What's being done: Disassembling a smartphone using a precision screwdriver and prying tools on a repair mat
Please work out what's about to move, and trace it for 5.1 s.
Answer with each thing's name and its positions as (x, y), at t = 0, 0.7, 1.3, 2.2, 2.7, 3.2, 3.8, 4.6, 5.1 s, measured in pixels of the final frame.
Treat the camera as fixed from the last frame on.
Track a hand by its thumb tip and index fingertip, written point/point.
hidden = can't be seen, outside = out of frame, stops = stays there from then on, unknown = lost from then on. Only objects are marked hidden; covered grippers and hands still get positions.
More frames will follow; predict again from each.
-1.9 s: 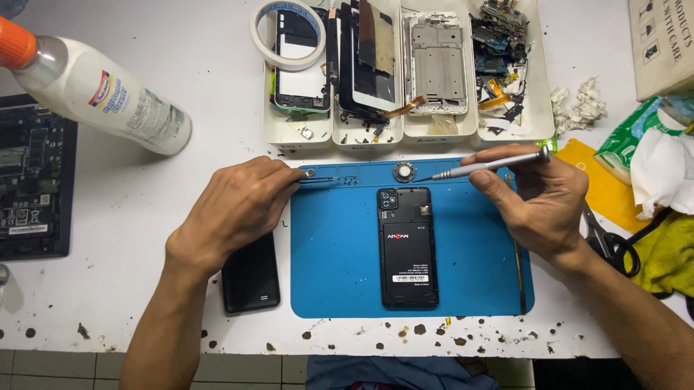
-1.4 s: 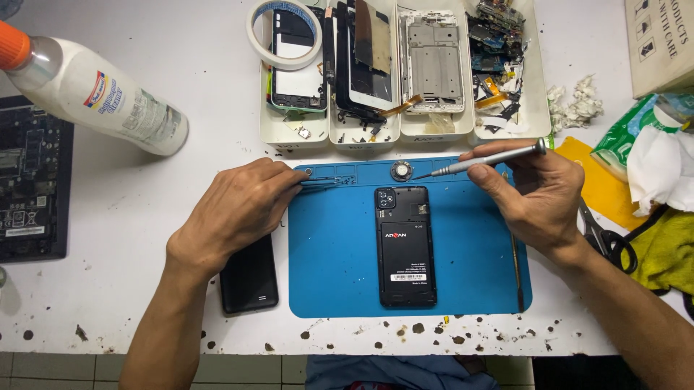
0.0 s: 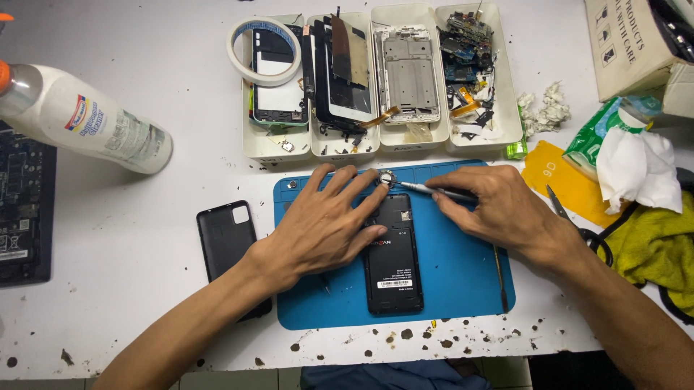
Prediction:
silver precision screwdriver: (434, 191) (436, 189) (434, 191) (430, 190) (437, 188) (476, 178) (453, 186) (456, 176) (455, 187)
left hand: (382, 227)/(384, 191) (385, 224)/(383, 190) (384, 225)/(383, 190) (385, 229)/(383, 187) (384, 228)/(384, 187) (361, 236)/(370, 191) (394, 311)/(411, 290) (375, 267)/(376, 261) (336, 216)/(371, 198)
right hand: (434, 191)/(426, 182) (438, 190)/(432, 180) (434, 192)/(428, 184) (431, 199)/(421, 182) (439, 196)/(429, 178) (477, 194)/(472, 167) (460, 197)/(459, 157) (463, 157)/(445, 146) (448, 171)/(440, 162)

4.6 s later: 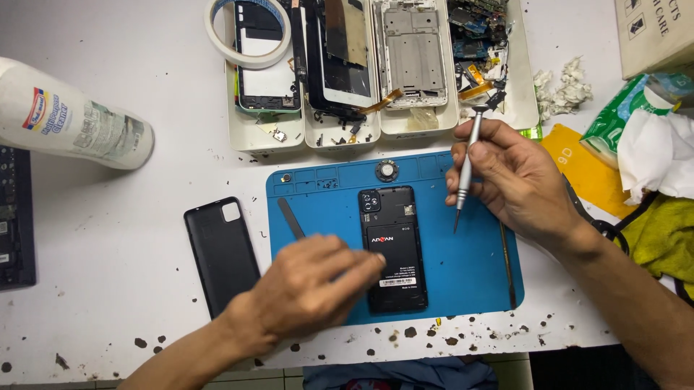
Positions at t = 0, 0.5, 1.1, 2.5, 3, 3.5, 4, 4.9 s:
silver precision screwdriver: (466, 170) (465, 182) (436, 209) (455, 196) (478, 171) (460, 192) (457, 191) (433, 196)
left hand: (378, 272)/(379, 265) (334, 214)/(372, 194) (385, 259)/(369, 185) (384, 266)/(373, 202) (388, 272)/(379, 203) (377, 243)/(367, 171) (312, 190)/(295, 201) (352, 218)/(359, 195)
right hand: (475, 148)/(454, 136) (457, 164)/(448, 154) (415, 264)/(405, 177) (432, 243)/(416, 182) (446, 190)/(441, 184) (423, 219)/(417, 199) (419, 217)/(412, 195) (409, 204)/(404, 191)

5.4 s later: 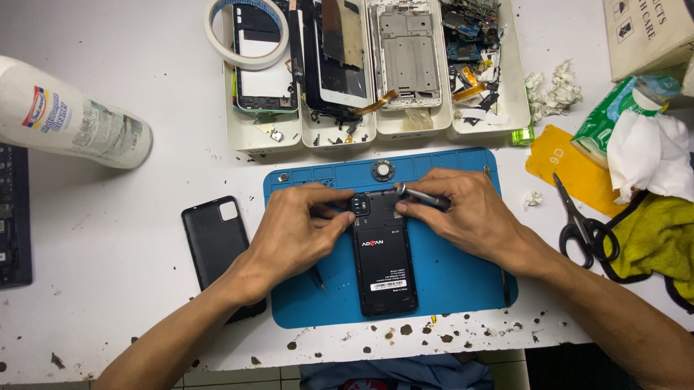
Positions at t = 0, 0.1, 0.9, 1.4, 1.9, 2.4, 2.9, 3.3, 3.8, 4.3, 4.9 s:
silver precision screwdriver: (425, 197) (425, 198) (426, 198) (440, 180) (469, 165) (452, 165) (446, 168) (443, 172) (440, 177) (436, 182) (423, 187)
left hand: (350, 214)/(354, 193) (348, 214)/(354, 193) (349, 212)/(353, 192) (355, 215)/(359, 205) (397, 319)/(406, 289) (390, 312)/(401, 286) (385, 307)/(399, 297) (391, 321)/(392, 312) (398, 331)/(397, 314) (397, 328)/(394, 317) (396, 325)/(391, 318)
right hand: (403, 202)/(398, 188) (404, 202)/(397, 187) (403, 200)/(398, 189) (408, 196)/(406, 174) (487, 123)/(459, 168) (429, 185)/(431, 165) (428, 175)/(426, 169) (424, 180)/(423, 175) (420, 187)/(421, 180) (416, 193)/(417, 185) (402, 206)/(413, 181)

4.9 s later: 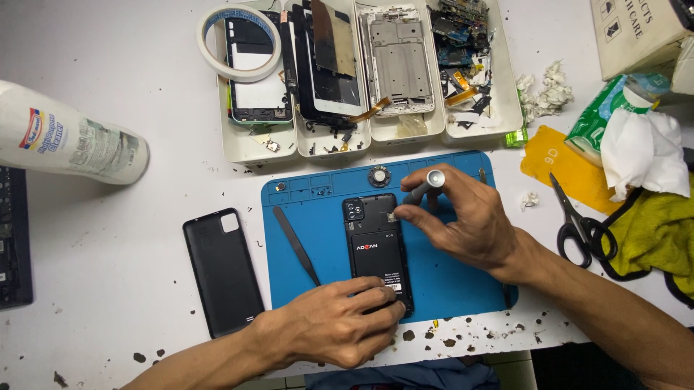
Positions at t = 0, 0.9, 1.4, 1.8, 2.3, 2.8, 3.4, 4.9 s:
left hand: (397, 331)/(392, 325) (397, 331)/(390, 325) (396, 330)/(391, 323) (397, 331)/(392, 325) (400, 331)/(394, 322) (387, 335)/(384, 304) (380, 318)/(373, 290) (379, 318)/(374, 289)
right hand: (398, 212)/(408, 187) (402, 209)/(402, 197) (402, 212)/(404, 191) (401, 212)/(403, 196) (404, 206)/(402, 171) (401, 214)/(406, 200) (404, 214)/(409, 190) (405, 214)/(404, 181)

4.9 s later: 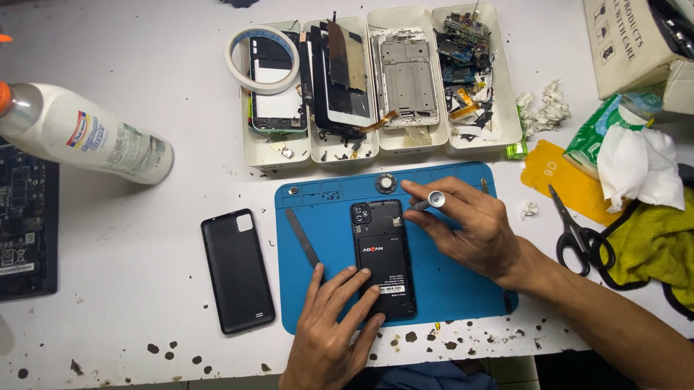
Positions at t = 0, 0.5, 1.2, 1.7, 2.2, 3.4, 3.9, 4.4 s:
left hand: (383, 317)/(378, 288) (382, 317)/(378, 289) (382, 318)/(378, 289) (382, 318)/(378, 289) (383, 317)/(378, 290) (383, 317)/(378, 291) (363, 308)/(357, 284) (333, 305)/(339, 281)
right hand: (408, 216)/(408, 184) (408, 217)/(410, 201) (410, 214)/(412, 198) (410, 213)/(408, 195) (411, 214)/(411, 198) (411, 213)/(410, 196) stops

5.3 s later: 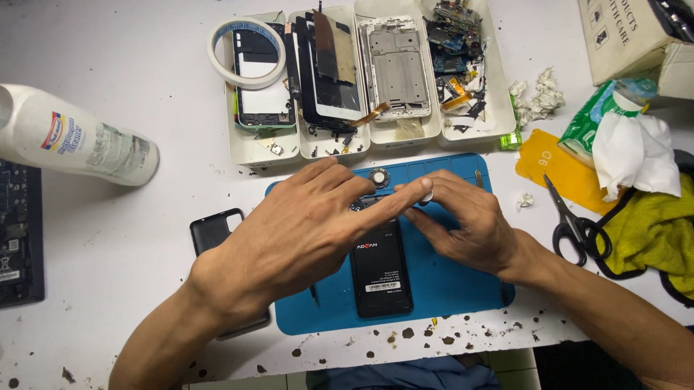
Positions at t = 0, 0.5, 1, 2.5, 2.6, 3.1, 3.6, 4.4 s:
right hand: (404, 209)/(405, 200) (402, 206)/(407, 186) (407, 206)/(411, 189) (402, 211)/(406, 182) (403, 210)/(406, 184) (402, 212)/(410, 177) (405, 208)/(406, 185) (406, 204)/(416, 195)

